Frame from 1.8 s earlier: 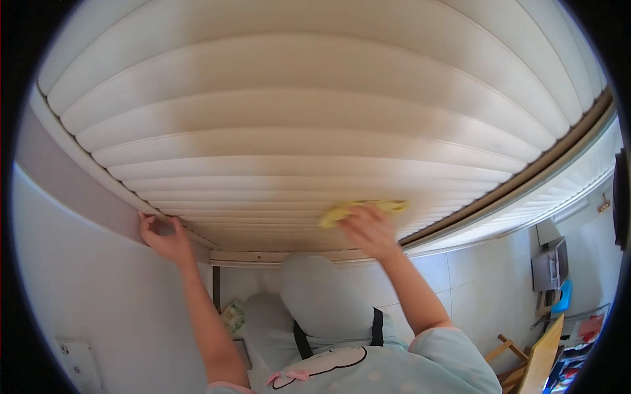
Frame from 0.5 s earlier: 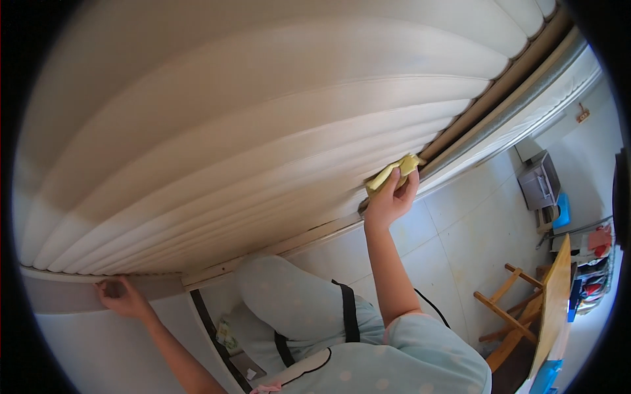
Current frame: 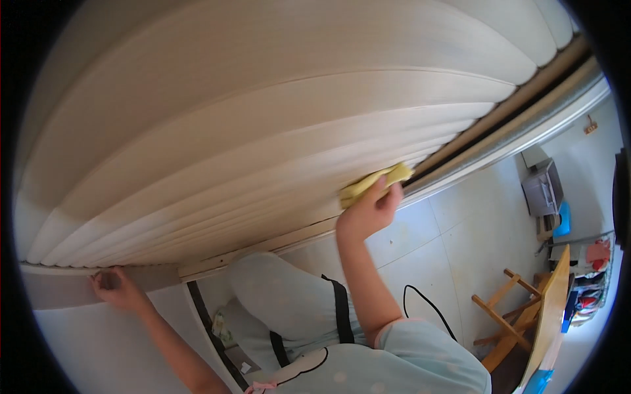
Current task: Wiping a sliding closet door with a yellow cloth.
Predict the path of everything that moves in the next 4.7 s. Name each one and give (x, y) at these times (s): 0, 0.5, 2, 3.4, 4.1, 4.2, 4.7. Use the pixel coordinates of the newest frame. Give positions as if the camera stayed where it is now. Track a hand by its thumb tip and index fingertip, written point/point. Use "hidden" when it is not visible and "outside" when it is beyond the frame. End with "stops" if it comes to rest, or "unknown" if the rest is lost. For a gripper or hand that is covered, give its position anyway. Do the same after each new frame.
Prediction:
yellow cloth: (375, 182) (353, 189) (121, 247) (207, 228) (338, 185) (381, 175) (379, 183)
left hand: (111, 268)/(97, 275) (119, 268)/(104, 275) (159, 259)/(139, 264) (173, 262)/(149, 261) (163, 254)/(146, 257) (162, 254)/(144, 258) (160, 255)/(141, 261)
right hand: (380, 178)/(386, 173) (348, 191)/(360, 182) (132, 260)/(123, 261) (212, 241)/(201, 245) (324, 203)/(318, 204) (367, 188)/(361, 188) (381, 180)/(394, 173)

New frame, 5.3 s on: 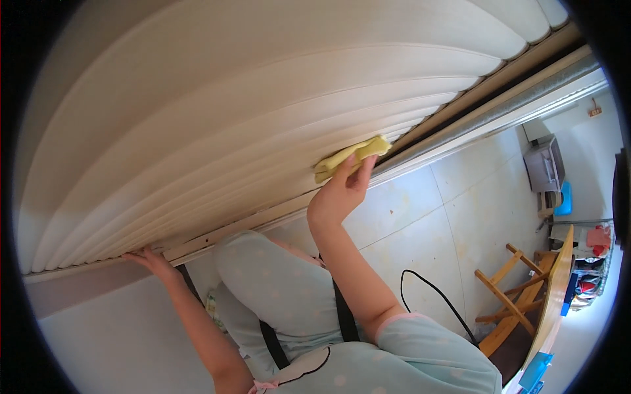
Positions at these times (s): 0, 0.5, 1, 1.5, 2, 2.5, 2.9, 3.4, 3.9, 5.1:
yellow cloth: (352, 156) (332, 161) (351, 158) (280, 175) (150, 226) (159, 221) (134, 232) (134, 231) (144, 225) (367, 156)
left hand: (143, 244)/(125, 251) (143, 243)/(126, 252) (153, 242)/(129, 251) (169, 239)/(137, 250) (181, 237)/(148, 243) (183, 233)/(149, 241) (187, 238)/(151, 238) (186, 239)/(151, 238) (188, 238)/(154, 235) (169, 240)/(139, 249)
right hand: (362, 153)/(377, 145) (324, 166)/(336, 151) (337, 171)/(327, 169) (272, 193)/(262, 196) (153, 240)/(144, 239) (166, 231)/(154, 233) (144, 244)/(134, 246) (147, 245)/(137, 244) (158, 246)/(146, 244) (361, 167)/(351, 162)

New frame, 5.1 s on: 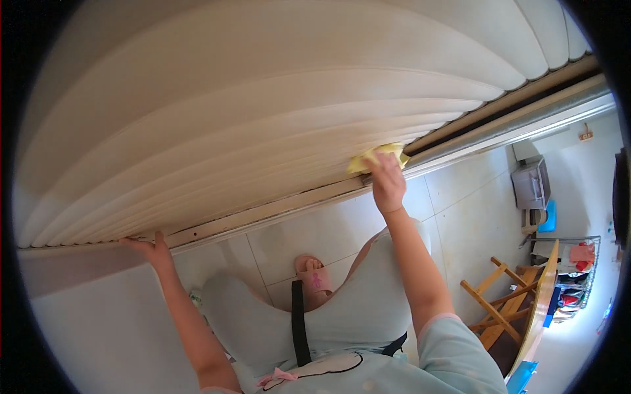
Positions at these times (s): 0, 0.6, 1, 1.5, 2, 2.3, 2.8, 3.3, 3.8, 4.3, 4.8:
yellow cloth: (378, 156) (378, 155) (381, 159) (376, 158) (348, 167) (282, 181) (257, 190) (209, 195) (138, 212) (238, 184) (164, 210)
left hand: (155, 229)/(121, 236) (151, 225)/(119, 235) (153, 227)/(120, 238) (155, 232)/(121, 240) (161, 236)/(126, 239) (161, 232)/(130, 236) (167, 236)/(130, 236) (164, 232)/(128, 233) (202, 220)/(172, 220) (214, 209)/(176, 213) (215, 213)/(188, 205)
right hand: (369, 167)/(362, 160) (381, 154)/(390, 150) (381, 156)/(392, 151) (377, 157)/(385, 154) (347, 162)/(363, 159) (271, 183)/(289, 175) (263, 196)/(245, 193) (217, 210)/(200, 209) (153, 224)/(137, 227) (237, 196)/(223, 195) (175, 224)/(160, 223)

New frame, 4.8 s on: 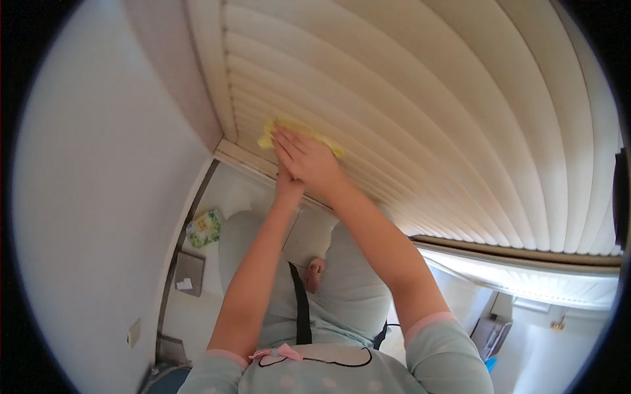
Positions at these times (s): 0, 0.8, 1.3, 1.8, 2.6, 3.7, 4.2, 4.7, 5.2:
yellow cloth: (298, 137) (424, 219) (447, 239) (423, 229) (390, 208) (358, 183) (385, 199) (299, 143) (297, 141)
left hand: (313, 174)/(291, 147) (303, 164)/(267, 140) (298, 168)/(266, 139) (290, 158)/(261, 132) (291, 158)/(261, 135) (298, 178)/(273, 142) (306, 179)/(280, 143) (308, 182)/(287, 150) (317, 179)/(287, 152)
right hand: (294, 155)/(284, 142) (409, 228)/(408, 220) (431, 247)/(430, 237) (428, 232)/(433, 234) (398, 209)/(401, 212) (369, 186)/(380, 188) (387, 200)/(389, 197) (290, 156)/(273, 141) (293, 149)/(279, 138)

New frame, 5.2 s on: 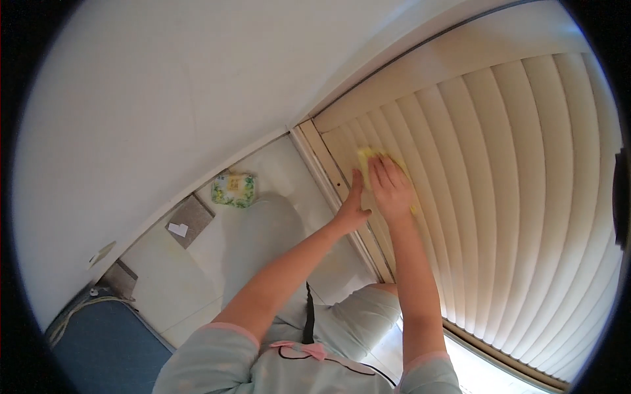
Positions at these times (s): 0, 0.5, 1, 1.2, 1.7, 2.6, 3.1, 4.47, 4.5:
yellow cloth: (387, 173) (373, 169) (354, 155) (389, 211) (388, 223) (397, 273) (401, 270) stops
left hand: (369, 209)/(358, 170) (373, 213)/(362, 178) (373, 217)/(362, 183) (370, 218)/(360, 182) (365, 219)/(359, 182) (357, 204)/(344, 167) (356, 186)/(348, 160) (332, 241)/(353, 227) (326, 241)/(346, 229)
right hand: (379, 177)/(375, 161) (374, 186)/(373, 176) (359, 173)/(356, 162) (387, 224)/(386, 213) (377, 232)/(379, 219) (387, 270)/(402, 275) (405, 273)/(403, 275) (406, 270)/(412, 278) (404, 267)/(411, 274)

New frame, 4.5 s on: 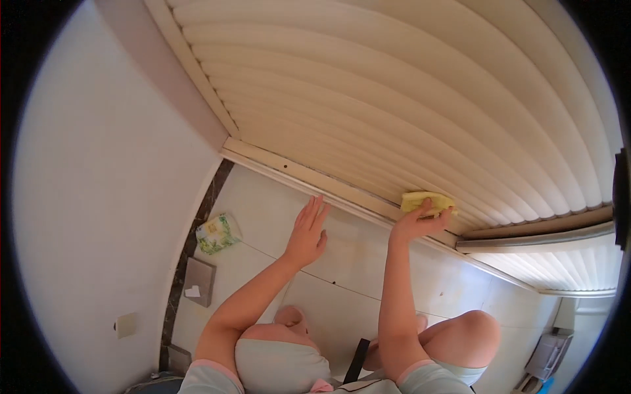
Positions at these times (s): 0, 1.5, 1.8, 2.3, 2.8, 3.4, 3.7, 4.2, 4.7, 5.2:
yellow cloth: (428, 202) (314, 136) (265, 115) (270, 123) (275, 128) (269, 129) (323, 151) (286, 130) (351, 156) (460, 216)
left hand: (323, 232)/(329, 205) (330, 185)/(317, 164) (336, 185)/(328, 164) (334, 182)/(329, 170) (331, 187)/(327, 176) (330, 185)/(325, 177) (328, 187)/(324, 183) (329, 187)/(326, 170) (325, 187)/(326, 164) (316, 187)/(320, 165)
right hand: (430, 203)/(445, 204) (318, 154)/(306, 142) (273, 130)/(261, 122) (275, 140)/(265, 133) (277, 147)/(266, 137) (275, 145)/(265, 136) (319, 169)/(311, 161) (290, 146)/(278, 137) (352, 179)/(342, 166) (453, 233)/(447, 224)

